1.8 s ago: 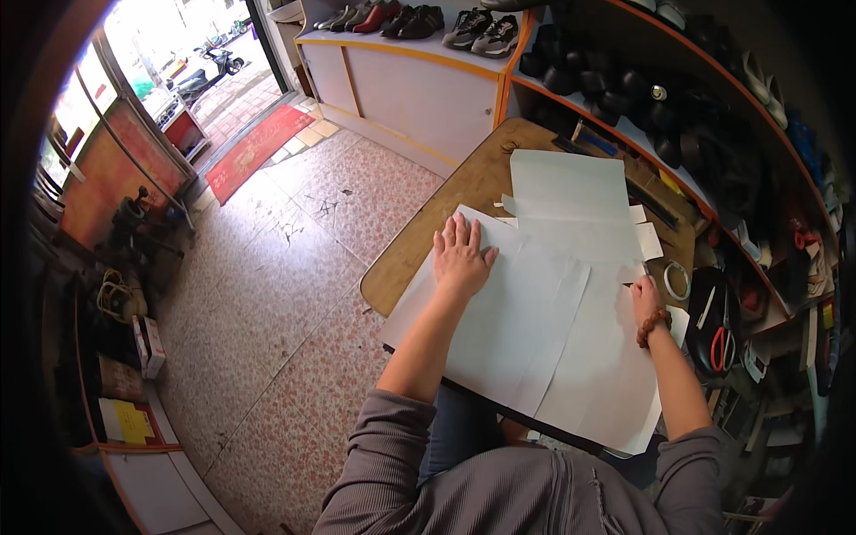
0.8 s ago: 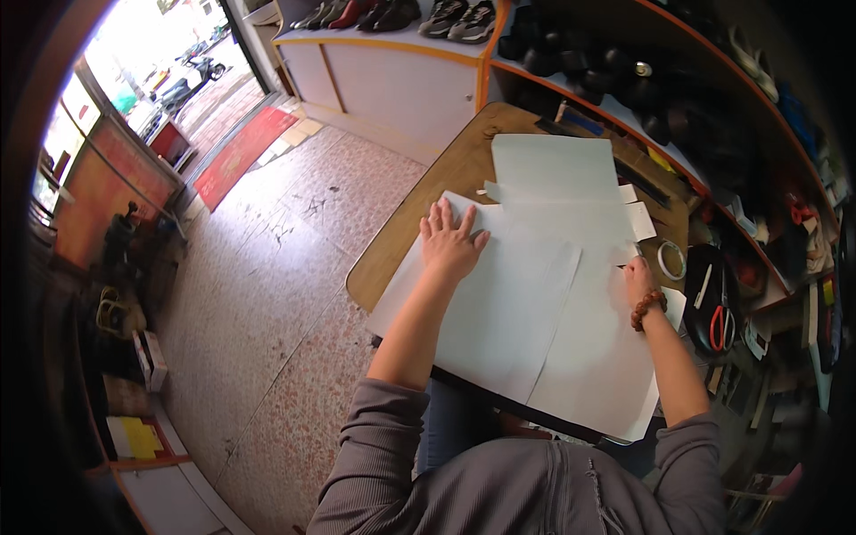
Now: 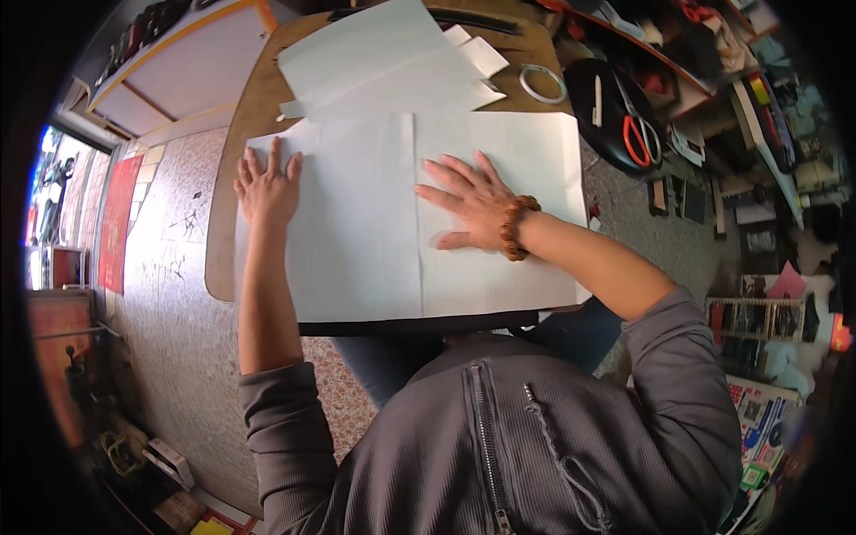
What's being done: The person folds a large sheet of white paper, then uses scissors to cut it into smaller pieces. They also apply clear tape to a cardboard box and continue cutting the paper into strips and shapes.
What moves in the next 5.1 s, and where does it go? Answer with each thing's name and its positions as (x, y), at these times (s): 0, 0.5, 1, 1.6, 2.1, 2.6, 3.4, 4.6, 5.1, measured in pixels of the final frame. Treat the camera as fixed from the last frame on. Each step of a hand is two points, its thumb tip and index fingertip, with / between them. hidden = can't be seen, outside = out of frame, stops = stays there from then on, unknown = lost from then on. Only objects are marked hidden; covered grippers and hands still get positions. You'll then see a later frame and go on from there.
large white cardboard sheet with printed back: (412, 218) (411, 206) (411, 206) (411, 206) (406, 209) (409, 212) (421, 201) (422, 187) (418, 194)
left hand: (296, 158)/(271, 140) (423, 242)/(412, 202) (477, 237)/(467, 195) (476, 230)/(482, 195) (480, 231)/(471, 193) (495, 233)/(488, 194) (494, 246)/(516, 200) (478, 234)/(500, 181) (498, 243)/(524, 188)
right hand: (436, 246)/(421, 188) (431, 251)/(416, 184) (462, 196)/(447, 176) (544, 317)/(531, 309) (546, 255)/(531, 250) (580, 220)/(548, 209) (578, 225)/(558, 218) (519, 257)/(545, 197) (558, 198)/(553, 180)

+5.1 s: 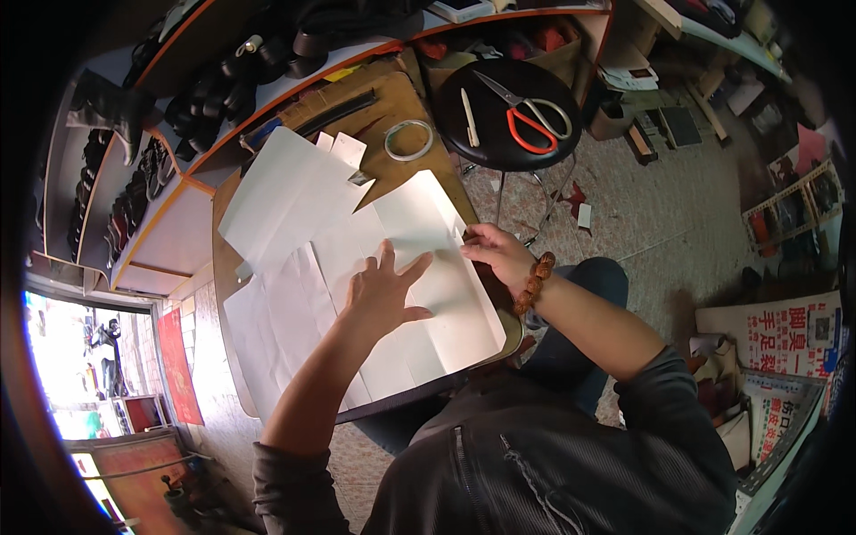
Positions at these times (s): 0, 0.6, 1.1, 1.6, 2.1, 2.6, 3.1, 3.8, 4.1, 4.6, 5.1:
large white cardboard sheet with printed back: (342, 305) (354, 302) (358, 300) (363, 307) (345, 306) (299, 268) (275, 256) (256, 255) (260, 247) (263, 251) (255, 255)
orange-handled scissors: (526, 114) (526, 114) (518, 110) (527, 120) (573, 267) (552, 338) (533, 314) (535, 314) (537, 307) (531, 305) (539, 293)
left hand: (424, 316)/(427, 256) (430, 303)/(428, 250) (497, 336)/(486, 292) (472, 326)/(497, 315) (450, 295)/(467, 285) (427, 301)/(435, 283) (423, 307)/(427, 283) (429, 306)/(445, 293) (436, 307)/(455, 300) (430, 308)/(451, 312) (427, 308)/(437, 299)
right hand: (460, 249)/(460, 228) (469, 241)/(458, 222) (533, 128)/(532, 109) (544, 146)/(543, 114) (565, 265)/(553, 258) (542, 359)/(536, 327) (516, 338)/(515, 301) (518, 340)/(522, 313) (516, 327)/(521, 313) (509, 323)/(507, 304) (529, 300)/(517, 295)

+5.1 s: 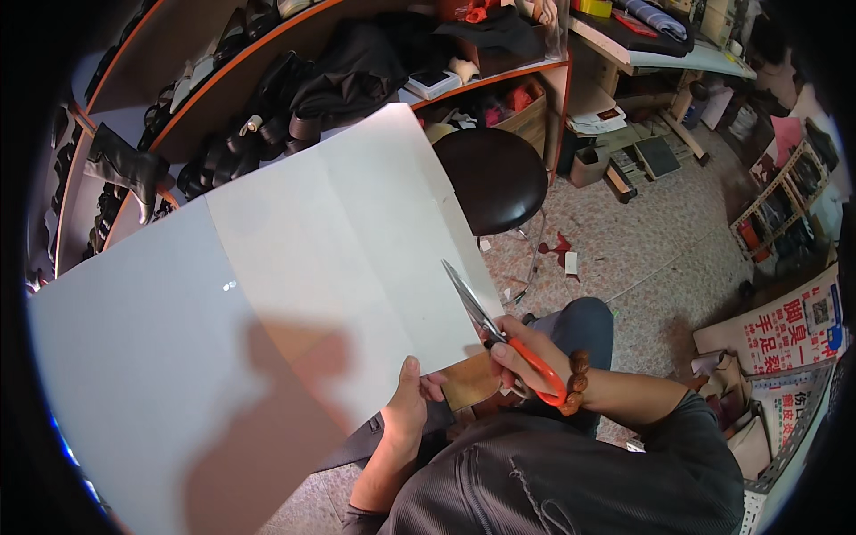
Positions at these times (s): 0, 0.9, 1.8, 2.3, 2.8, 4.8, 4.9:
large white cardboard sheet with printed back: (267, 314) (283, 309) (292, 312) (301, 323) (304, 314) (270, 370) (272, 376)
orange-handled scissors: (500, 337) (494, 337) (505, 329) (511, 315) (514, 314) (520, 217) (508, 202)
left hand: (410, 357)/(419, 350) (417, 366)/(433, 369) (433, 375)/(449, 394) (446, 389)/(459, 400) (445, 392)/(460, 406) (384, 418)/(396, 421) (372, 417)/(383, 419)
right hand: (491, 344)/(487, 341) (482, 347)/(483, 351) (491, 337)/(496, 342) (498, 318)/(501, 324) (502, 320)/(502, 324) (498, 222)/(516, 218) (501, 215)/(518, 194)

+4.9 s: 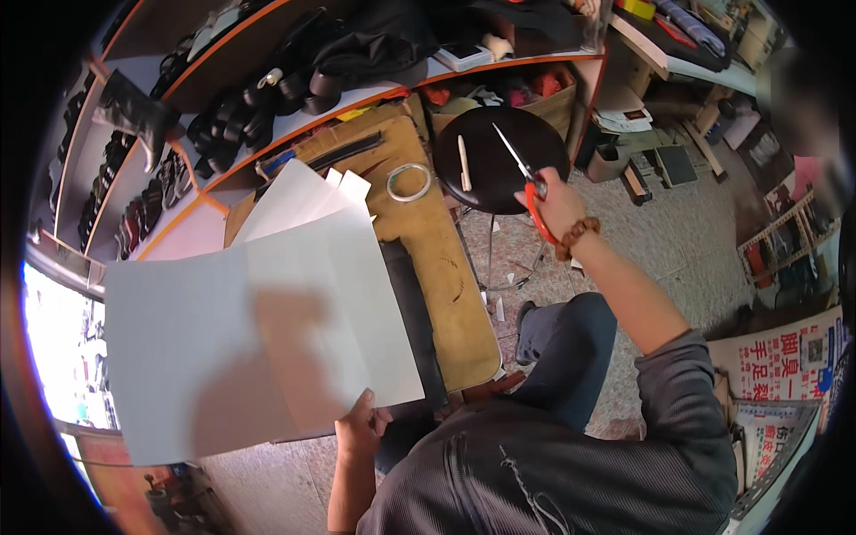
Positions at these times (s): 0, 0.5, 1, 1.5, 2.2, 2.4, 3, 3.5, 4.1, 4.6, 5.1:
large white cardboard sheet with printed back: (265, 337) (309, 340) (328, 337) (344, 329) (346, 341) (345, 342) (349, 344) (349, 337) (351, 346) stops
orange-handled scissors: (530, 185) (522, 157) stops
left hand: (364, 390)/(376, 392) (385, 394)/(393, 402) (406, 379)/(417, 388) (327, 384)/(321, 363) (274, 334)/(256, 327) (271, 336)/(254, 331) (266, 345)/(249, 338) (263, 342)/(243, 338) (265, 342)/(246, 339) (275, 324)/(258, 312) (273, 316)/(257, 308)
right hand: (521, 196)/(540, 178) (524, 168)/(535, 150) (482, 212)/(481, 215) (462, 314)/(443, 292) (469, 319)/(451, 293) (468, 320)/(448, 293) (459, 327)/(445, 296) (412, 312)/(411, 289) (367, 302)/(367, 253) (371, 292)/(370, 249) (373, 284)/(367, 242)

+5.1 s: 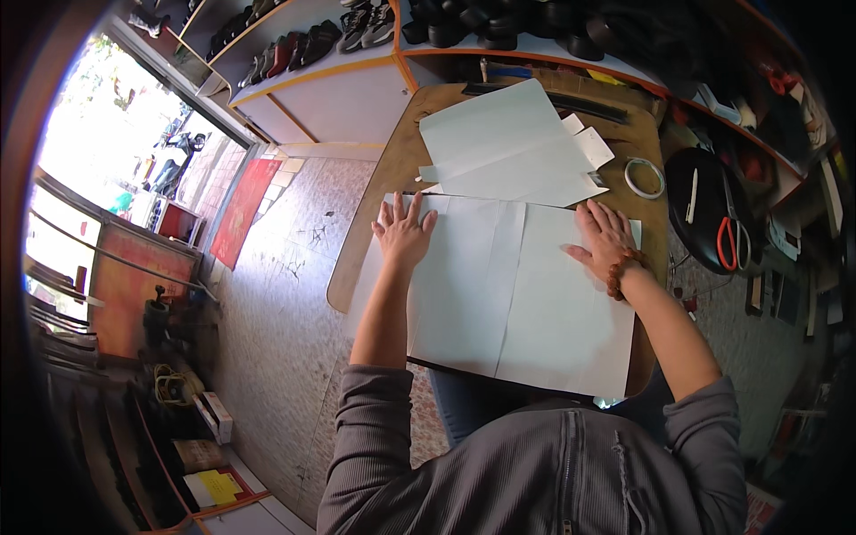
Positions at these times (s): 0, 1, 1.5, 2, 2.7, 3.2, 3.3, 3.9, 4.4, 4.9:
large white cardboard sheet with printed back: (503, 288) (514, 289) (511, 290) (510, 288) (512, 287) (555, 263) (568, 257) (593, 179) (526, 231) (433, 232)
black leather pouch: (461, 374) (461, 374) (461, 374) (461, 374) (468, 371) (444, 342) (441, 328) (409, 182) stops
left hand: (434, 214)/(416, 196) (428, 209)/(410, 189) (427, 209)/(410, 189) (424, 212)/(406, 194) (352, 329)/(361, 331) (379, 328)/(377, 313) (372, 325)/(367, 307) (319, 197)/(354, 184) (449, 271)/(450, 250) (342, 179)/(357, 168)
right hand: (569, 248)/(584, 206) (570, 218)/(588, 203) (570, 217)/(592, 209) (627, 273)/(646, 238) (636, 307)/(634, 281) (676, 310)/(678, 285) (685, 308)/(689, 284) (658, 331)/(659, 322) (589, 338)/(584, 336) (645, 179)/(643, 160)

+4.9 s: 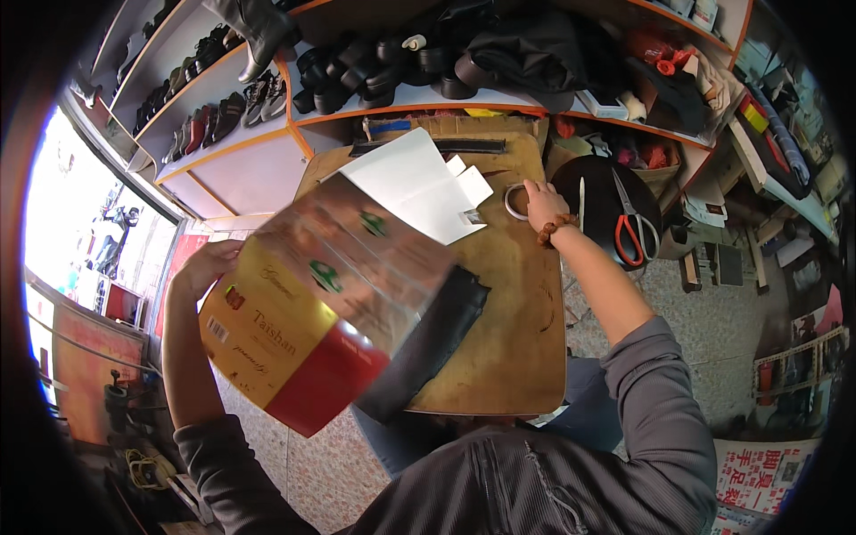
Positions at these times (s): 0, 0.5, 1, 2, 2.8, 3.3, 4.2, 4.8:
large white cardboard sheet with printed back: (328, 297) (420, 335) (407, 341) (417, 327) (416, 328) (414, 327) (426, 337) (424, 338)
roll of tape: (520, 201) (532, 204) (412, 283) (351, 283) (349, 279) (348, 280) (417, 287) (439, 288)
left hand: (243, 261)/(255, 248) (394, 258)/(397, 239) (382, 266)/(398, 268) (325, 274)/(323, 265) (321, 282)/(316, 268) (326, 279)/(311, 253) (343, 280)/(340, 257) (375, 285)/(367, 260)
right hand: (532, 201)/(528, 183) (534, 181)/(539, 181) (406, 255)/(407, 250) (333, 259)/(334, 267) (326, 256)/(327, 265) (332, 261)/(332, 270) (391, 261)/(408, 272) (417, 258)/(430, 267)

